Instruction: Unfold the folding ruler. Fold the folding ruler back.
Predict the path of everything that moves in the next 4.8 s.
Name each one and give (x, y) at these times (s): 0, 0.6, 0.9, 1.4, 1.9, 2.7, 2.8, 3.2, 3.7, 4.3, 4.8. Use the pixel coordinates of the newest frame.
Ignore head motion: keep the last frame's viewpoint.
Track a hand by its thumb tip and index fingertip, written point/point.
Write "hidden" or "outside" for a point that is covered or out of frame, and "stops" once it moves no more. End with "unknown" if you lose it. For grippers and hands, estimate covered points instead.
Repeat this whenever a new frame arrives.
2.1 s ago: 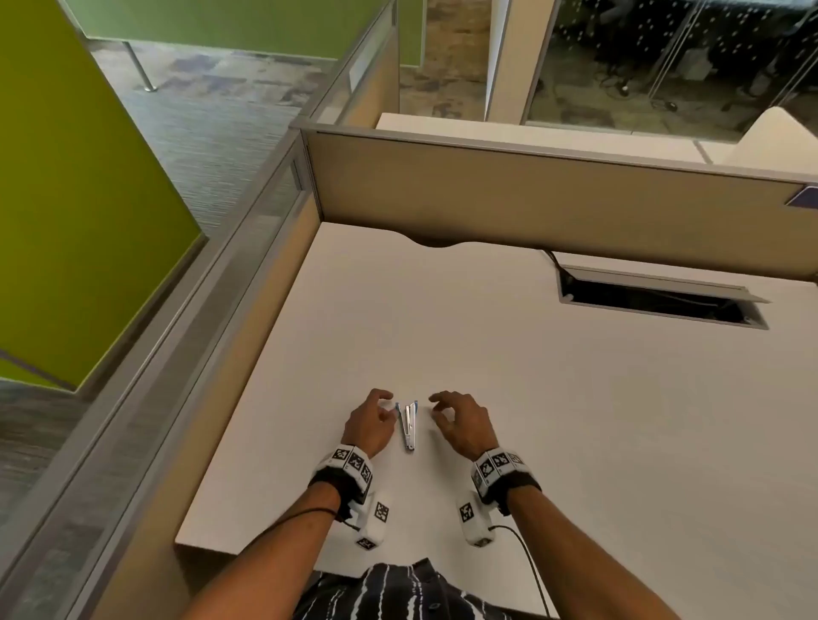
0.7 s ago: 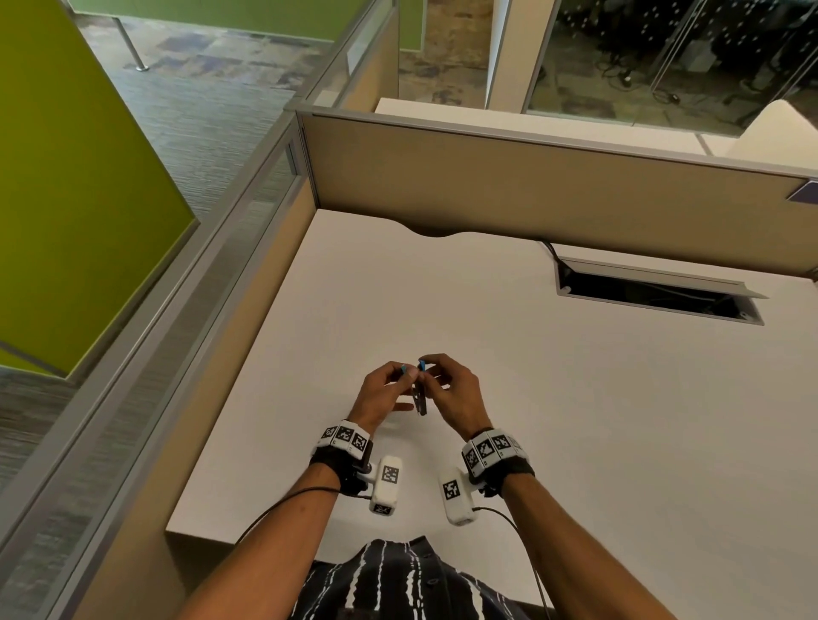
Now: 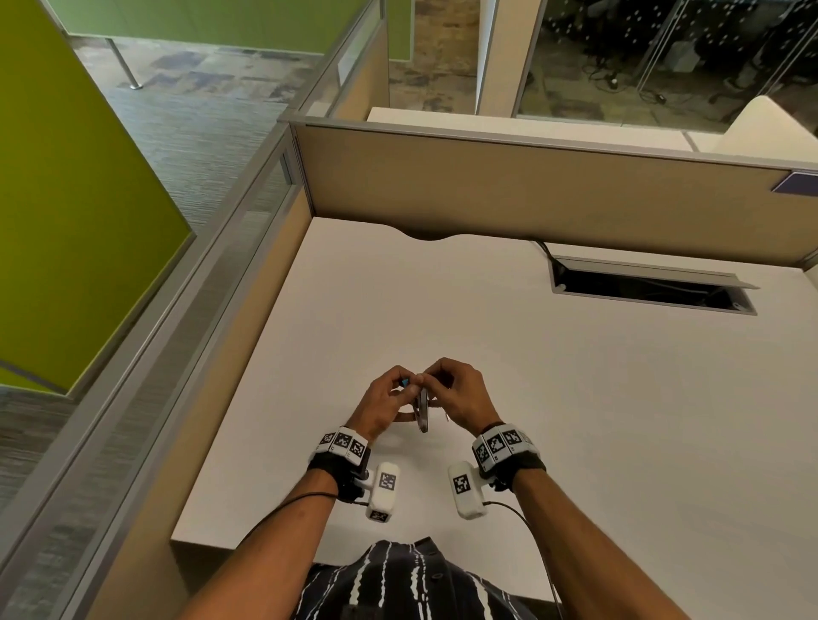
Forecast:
small metal folding ruler with blue tips (stapler-like): (422, 407) (394, 382) (392, 384) (415, 405) (410, 414) (401, 415) (401, 417) (403, 419) (399, 414) (389, 426) (385, 423)
left hand: (418, 382)/(417, 387) (362, 360)/(376, 360) (369, 353)/(389, 357) (400, 363)/(416, 361) (401, 369)/(419, 373) (392, 372)/(410, 374) (392, 373)/(410, 375) (398, 374)/(416, 381) (391, 374)/(408, 379) (380, 384)/(397, 387) (376, 382)/(392, 384)
right hand: (418, 375)/(425, 383) (425, 402)/(426, 396) (409, 417)/(416, 410) (417, 371)/(408, 363) (413, 384)/(408, 372) (409, 410)/(395, 395) (411, 411)/(396, 399) (410, 413)/(402, 405) (432, 396)/(420, 383) (443, 419)/(453, 418) (457, 417)/(456, 424)

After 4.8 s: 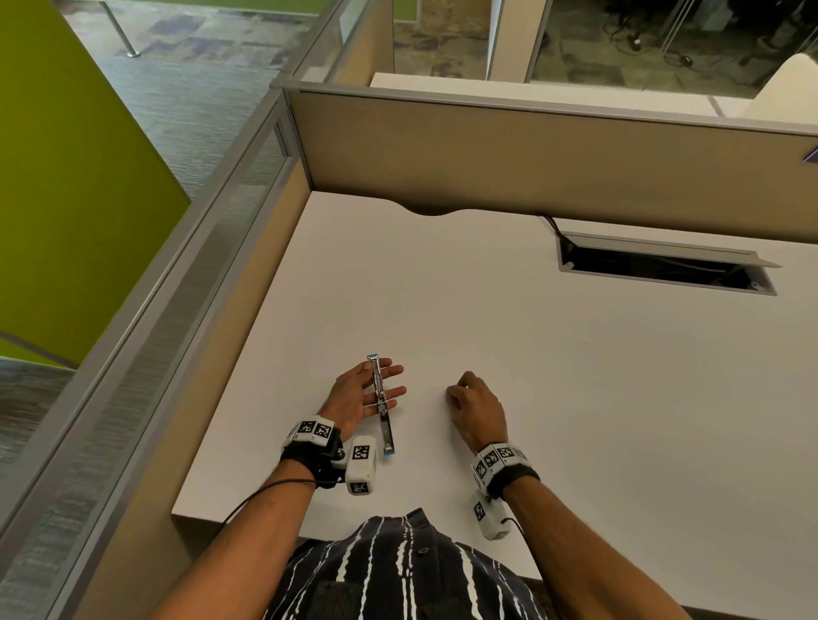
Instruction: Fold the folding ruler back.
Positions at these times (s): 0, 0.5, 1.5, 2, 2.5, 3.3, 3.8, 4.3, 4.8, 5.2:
small metal folding ruler with blue tips (stapler-like): (382, 404) (389, 402) (395, 356) (395, 354) (393, 357) (407, 372) (414, 383) (416, 397) (415, 399) (411, 392)
left hand: (372, 363)/(390, 365) (377, 363)/(392, 366) (391, 352)/(404, 349) (393, 351)/(403, 347) (393, 351)/(403, 349) (395, 357)/(413, 355) (397, 360)/(415, 356) (401, 364)/(417, 360) (400, 361)/(415, 360) (403, 354)/(415, 350)
right hand: (456, 398)/(454, 405) (452, 394)/(454, 396) (399, 364)/(401, 361) (400, 362)/(399, 361) (401, 370)/(397, 369) (404, 372)/(401, 365) (406, 376)/(402, 361) (404, 372)/(404, 370) (414, 381)/(405, 370) (415, 377)/(408, 368)

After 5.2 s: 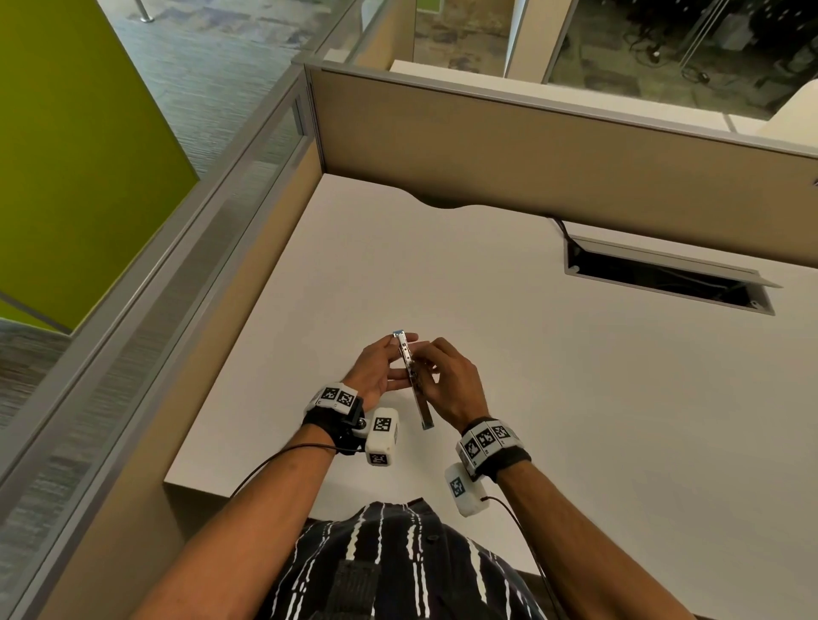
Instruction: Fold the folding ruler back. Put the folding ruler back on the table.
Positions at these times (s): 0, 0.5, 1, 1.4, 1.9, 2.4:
small metal folding ruler with blue tips (stapler-like): (413, 380) (395, 359) (409, 361) (412, 362) (416, 363) (431, 364)
left hand: (408, 342)/(419, 339) (369, 327)/(385, 327) (399, 328)/(418, 344) (409, 329)/(426, 340) (415, 334)/(429, 344) (353, 364)/(360, 379)
right hand: (418, 365)/(411, 356) (409, 391)/(413, 371) (412, 351)/(416, 339) (410, 349)/(409, 342) (413, 351)/(415, 347) (427, 373)/(434, 366)

